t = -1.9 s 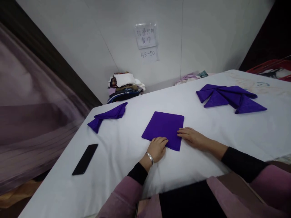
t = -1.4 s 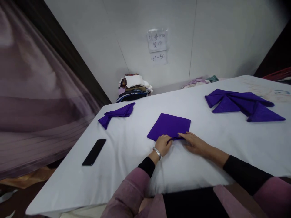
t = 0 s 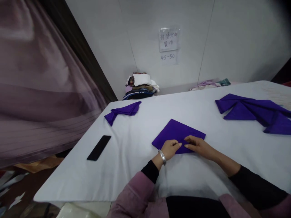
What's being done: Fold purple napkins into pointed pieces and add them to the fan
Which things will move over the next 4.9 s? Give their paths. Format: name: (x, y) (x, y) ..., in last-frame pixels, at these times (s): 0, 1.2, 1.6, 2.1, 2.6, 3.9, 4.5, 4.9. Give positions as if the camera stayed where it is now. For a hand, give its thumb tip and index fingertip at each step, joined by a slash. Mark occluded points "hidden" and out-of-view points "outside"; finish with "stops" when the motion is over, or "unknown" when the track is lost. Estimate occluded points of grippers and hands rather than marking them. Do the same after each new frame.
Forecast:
left hand: (182, 143)/(177, 149) (184, 154)/(185, 157) (185, 161)/(185, 159) (170, 146)/(166, 136) (161, 145)/(158, 137) (154, 151)/(154, 146) (154, 149)/(156, 150) (154, 148)/(156, 150)
right hand: (186, 145)/(186, 144) (190, 156)/(190, 156) (191, 156)/(189, 157) (177, 127)/(174, 122) (174, 124)/(172, 120) stops

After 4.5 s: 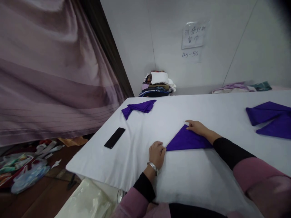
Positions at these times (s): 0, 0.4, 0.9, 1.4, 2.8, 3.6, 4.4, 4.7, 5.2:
purple cloth napkin: (187, 140) (187, 140) (186, 141) (188, 139) (191, 137) stops
left hand: (164, 150)/(166, 150) (164, 149)/(166, 150) (164, 145)/(167, 141) (196, 140)/(188, 128) unknown
right hand: (187, 128)/(184, 122) (187, 127)/(185, 123) (187, 128)/(186, 122) (188, 126)/(187, 120) (219, 146)/(221, 144) (223, 144)/(225, 147) (200, 161)/(198, 142) (219, 154)/(215, 139) (218, 144)/(218, 142)

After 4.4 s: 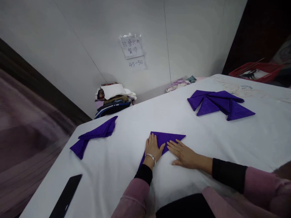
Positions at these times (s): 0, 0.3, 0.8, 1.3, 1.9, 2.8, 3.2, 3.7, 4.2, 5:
right hand: (172, 165)/(166, 147) (183, 148)/(177, 136) (180, 138)/(181, 137) (180, 137)/(182, 138) (181, 135)/(182, 137) (181, 135)/(183, 137) (180, 135)/(183, 137) (180, 135)/(182, 137) (181, 135)/(182, 136) (190, 131)/(188, 130)

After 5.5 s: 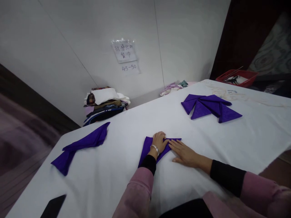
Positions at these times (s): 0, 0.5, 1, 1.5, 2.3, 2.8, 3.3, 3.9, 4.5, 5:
purple cloth napkin: (157, 148) (158, 147) (158, 150) (159, 151) (156, 156) (157, 154) (158, 151) (157, 151) (159, 148) (160, 147)
left hand: (168, 140)/(167, 140) (168, 140)/(167, 140) (168, 139)/(168, 137) (152, 141)/(152, 138) (140, 186)/(139, 183) (137, 184)/(139, 184) (160, 154)/(155, 144) (159, 150)/(151, 141) stops
right hand: (173, 162)/(167, 146) (184, 151)/(178, 139) (161, 144)/(160, 132) (160, 143)/(159, 133) unknown

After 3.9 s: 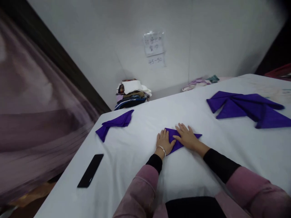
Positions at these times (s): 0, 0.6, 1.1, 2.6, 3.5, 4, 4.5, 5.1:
purple cloth napkin: (173, 140) (175, 139) (176, 138) (175, 137) (171, 140) (170, 140) (176, 146) (177, 151)
left hand: (175, 140)/(168, 131) (175, 139)/(168, 131) (174, 139)/(168, 130) (173, 138)/(166, 130) (168, 133)/(168, 131) (167, 132)/(168, 129) (163, 142)/(163, 139) (164, 150)/(166, 140)
right hand: (173, 137)/(174, 128) (184, 137)/(181, 127) (199, 137)/(198, 136) (190, 141)/(188, 129) (177, 150)/(171, 141) (178, 148)/(171, 144) (187, 149)/(177, 145) (187, 167)/(179, 165)

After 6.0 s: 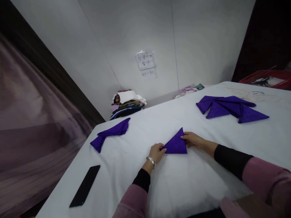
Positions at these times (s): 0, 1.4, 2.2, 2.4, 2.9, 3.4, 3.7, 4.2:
right hand: (180, 137)/(180, 137) (182, 134)/(181, 131) (183, 134)/(183, 130) (183, 133)/(182, 129) (182, 133)/(181, 129) (181, 131)/(181, 129) stops

